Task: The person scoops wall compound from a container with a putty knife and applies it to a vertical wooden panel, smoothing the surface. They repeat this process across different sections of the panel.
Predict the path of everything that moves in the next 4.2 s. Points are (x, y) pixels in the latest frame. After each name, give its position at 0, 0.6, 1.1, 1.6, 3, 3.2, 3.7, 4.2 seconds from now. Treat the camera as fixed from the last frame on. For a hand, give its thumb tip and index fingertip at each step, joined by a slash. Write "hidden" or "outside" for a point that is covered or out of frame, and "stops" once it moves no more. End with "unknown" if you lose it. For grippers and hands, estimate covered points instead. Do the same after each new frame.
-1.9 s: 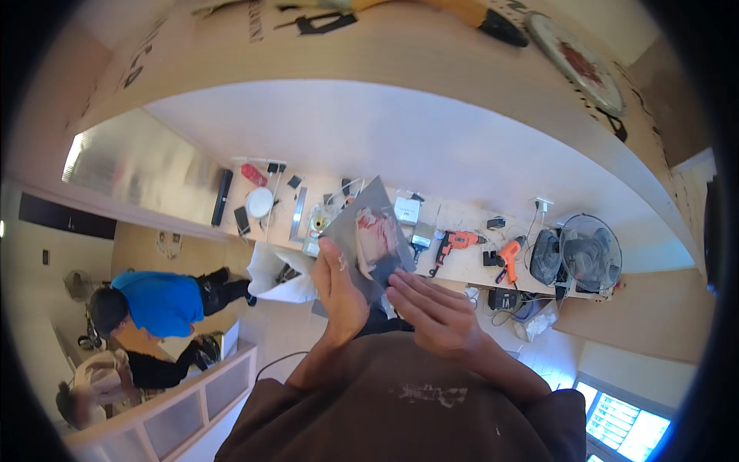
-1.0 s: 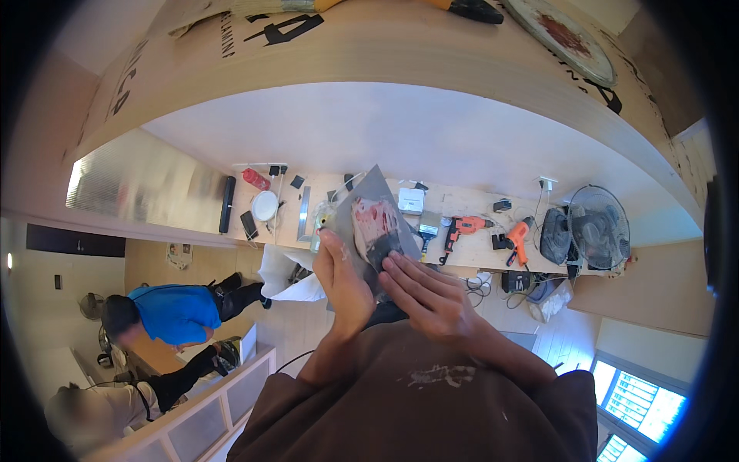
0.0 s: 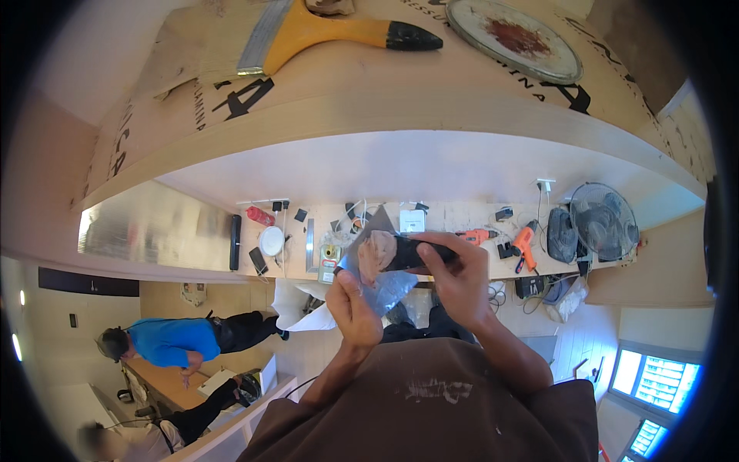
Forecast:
flat metal mixing plate with pink putty: (376, 261) (365, 252) (376, 262) (341, 246) (370, 252) stops
black-handled putty knife: (409, 251) (421, 278) (400, 258) (408, 280) (414, 272) (397, 260) (382, 257) (389, 272)
left hand: (342, 278)/(359, 262) (323, 272)/(347, 252) (330, 275)/(354, 259) (298, 272)/(320, 246) (329, 296)/(340, 244) (347, 287)/(349, 236) (320, 265)/(351, 240) (330, 255)/(356, 238)
right hand: (421, 255)/(412, 241) (437, 283)/(429, 269) (420, 282)/(411, 260) (424, 296)/(417, 275) (429, 267)/(418, 257) (414, 254)/(401, 246) (402, 305)/(387, 284) (418, 305)/(401, 280)

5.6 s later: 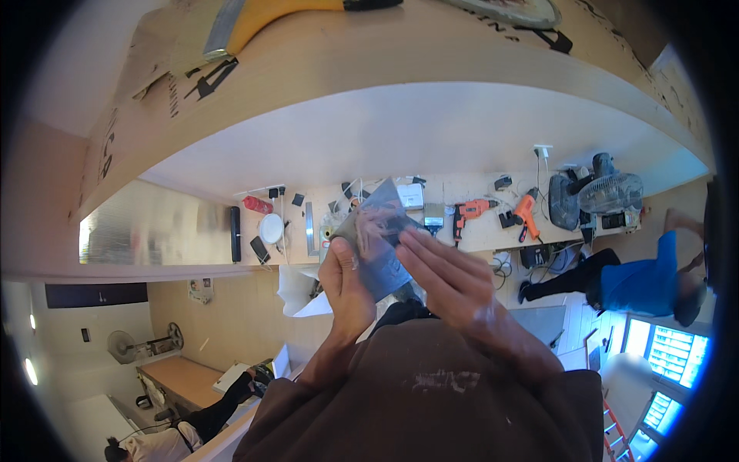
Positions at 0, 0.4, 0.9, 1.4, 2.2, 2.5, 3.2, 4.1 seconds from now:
flat metal mixing plate with pink putty: (374, 238) (361, 235) (376, 245) (363, 236) (344, 281) (386, 257) (374, 241) (379, 256)
black-handled putty knife: (396, 230) (423, 257) (422, 245) (386, 249) (425, 264) (434, 238) (438, 263) (457, 222)
left hand: (330, 241)/(360, 228) (313, 249)/(334, 226) (327, 280)/(349, 243) (307, 254)/(332, 227) (340, 240)/(352, 253) (349, 225)/(374, 212) (342, 235)/(351, 206) (305, 245)/(331, 226)
right hand: (417, 278)/(403, 254) (441, 265)/(434, 250) (432, 243)/(424, 228) (405, 301)/(389, 280) (451, 245)/(434, 236) (486, 259)/(469, 246) (478, 268)/(474, 267) (466, 191)/(462, 178)

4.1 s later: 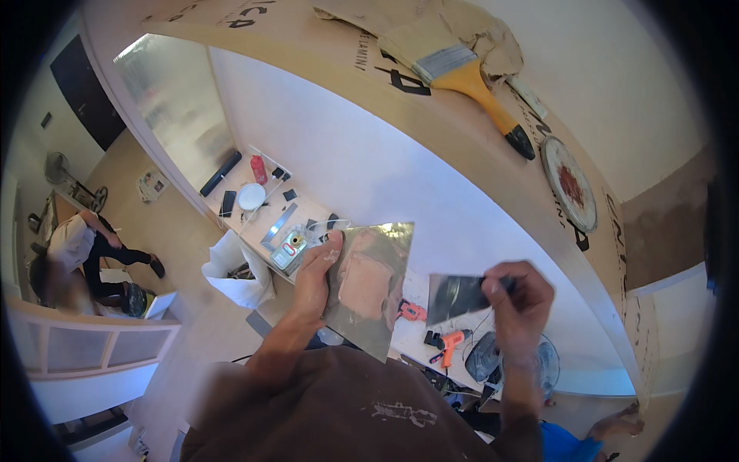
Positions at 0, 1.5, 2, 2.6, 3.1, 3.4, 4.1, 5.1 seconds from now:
flat metal mixing plate with pink putty: (367, 286) (384, 261) (373, 255) (380, 274) (375, 272) (380, 273) (385, 260) (394, 265)
black-handled putty knife: (460, 296) (401, 255) (378, 283) (409, 278) (383, 281) (395, 272) (403, 286) (404, 279)
left hand: (323, 235)/(347, 239) (342, 247)/(369, 240) (335, 232)/(363, 234) (353, 271)/(369, 279) (338, 249)/(368, 269) (345, 245)/(371, 256) (349, 278)/(358, 255) (366, 244)/(381, 249)
right hand: (479, 281)/(481, 272) (409, 301)/(406, 278) (392, 323)/(385, 305) (424, 278)/(422, 267) (389, 324)/(386, 309) (400, 321)/(400, 302) (415, 284)/(407, 276) (410, 319)/(408, 305)

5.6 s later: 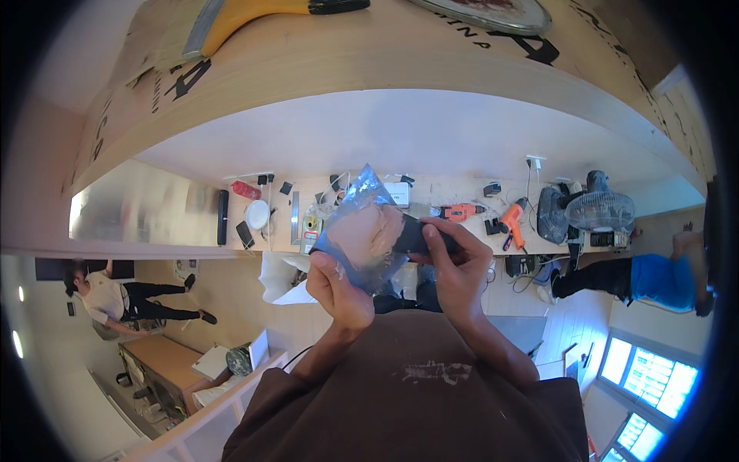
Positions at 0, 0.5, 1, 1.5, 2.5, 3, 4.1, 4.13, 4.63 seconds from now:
flat metal mixing plate with pink putty: (361, 231) (368, 241) (414, 250) (469, 273) (476, 271) (400, 51) (474, 6) (473, 7) (469, 12)
black-handled putty knife: (411, 236) (390, 247) (451, 258) (517, 292) (540, 324) hidden hidden hidden hidden
left hand: (308, 256)/(341, 234) (315, 223)/(352, 217) (369, 222)/(396, 219) (428, 239)/(450, 231) (455, 222)/(468, 237) (365, 32)/outside outside outside outside
right hand: (428, 231)/(420, 220) (411, 293)/(397, 279) (486, 283)/(473, 276) (524, 317)/(525, 317) (570, 306)/(561, 305) unknown

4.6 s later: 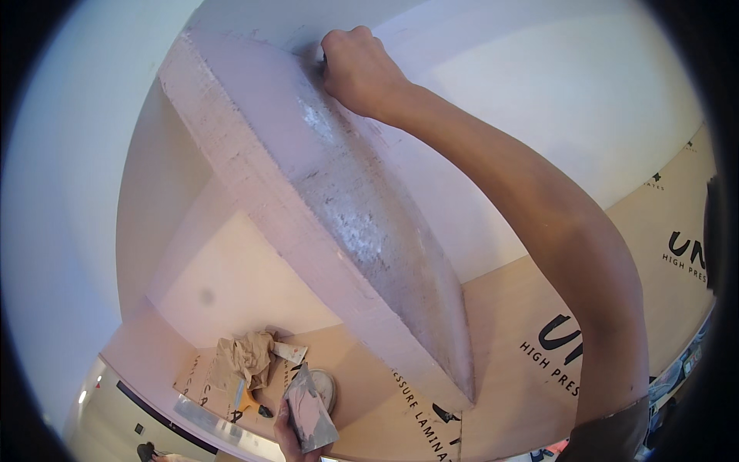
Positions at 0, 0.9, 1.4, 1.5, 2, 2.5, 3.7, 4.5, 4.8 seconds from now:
flat metal mixing plate with pink putty: (308, 411) (309, 412) (308, 409) (309, 410) (312, 411) (318, 409) (355, 459) (353, 418) (333, 421)
black-handled putty knife: (320, 60) (321, 60) (361, 63) (360, 72) (338, 80) (408, 67) outside outside (500, 162)
left hand: (282, 402)/(294, 390) (288, 399)/(300, 390) (278, 403)/(292, 388) (280, 403)/(294, 387) (279, 404)/(294, 391) (279, 400)/(300, 386) (340, 423)/(361, 431) (331, 388)/(349, 392) (306, 392)/(324, 387)
right hand: (333, 70)/(338, 66) (322, 71)/(327, 66) (368, 51)/(369, 59) (366, 63)/(368, 69) (341, 84)/(352, 96) (405, 45)/(404, 58) outside outside/(358, 451) (520, 134)/(505, 134)

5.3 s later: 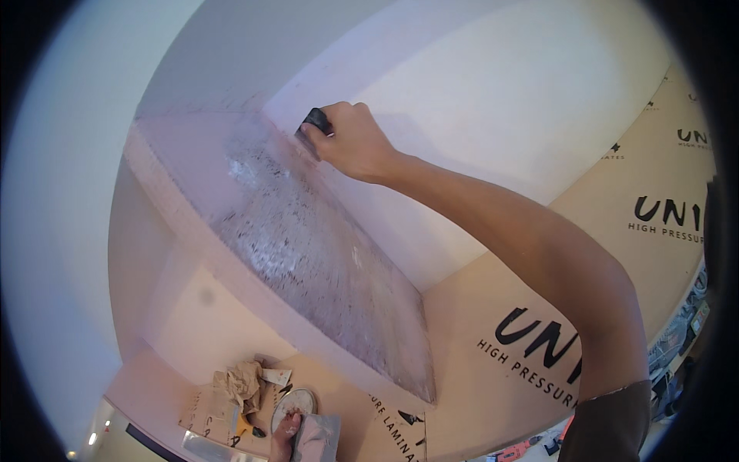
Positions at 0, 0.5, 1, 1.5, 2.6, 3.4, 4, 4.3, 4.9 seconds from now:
black-handled putty knife: (312, 129) (300, 133) (292, 138) (289, 132) (290, 159) (282, 129) (287, 104) (275, 103) (264, 112)
right hand: (310, 130)/(322, 142) (299, 136)/(312, 146) (290, 141)/(304, 149) (284, 135)/(299, 149) (290, 158)/(293, 165) (278, 132)/(289, 141) (284, 104)/(296, 119) (274, 105)/(285, 117) (261, 112)/(272, 121)

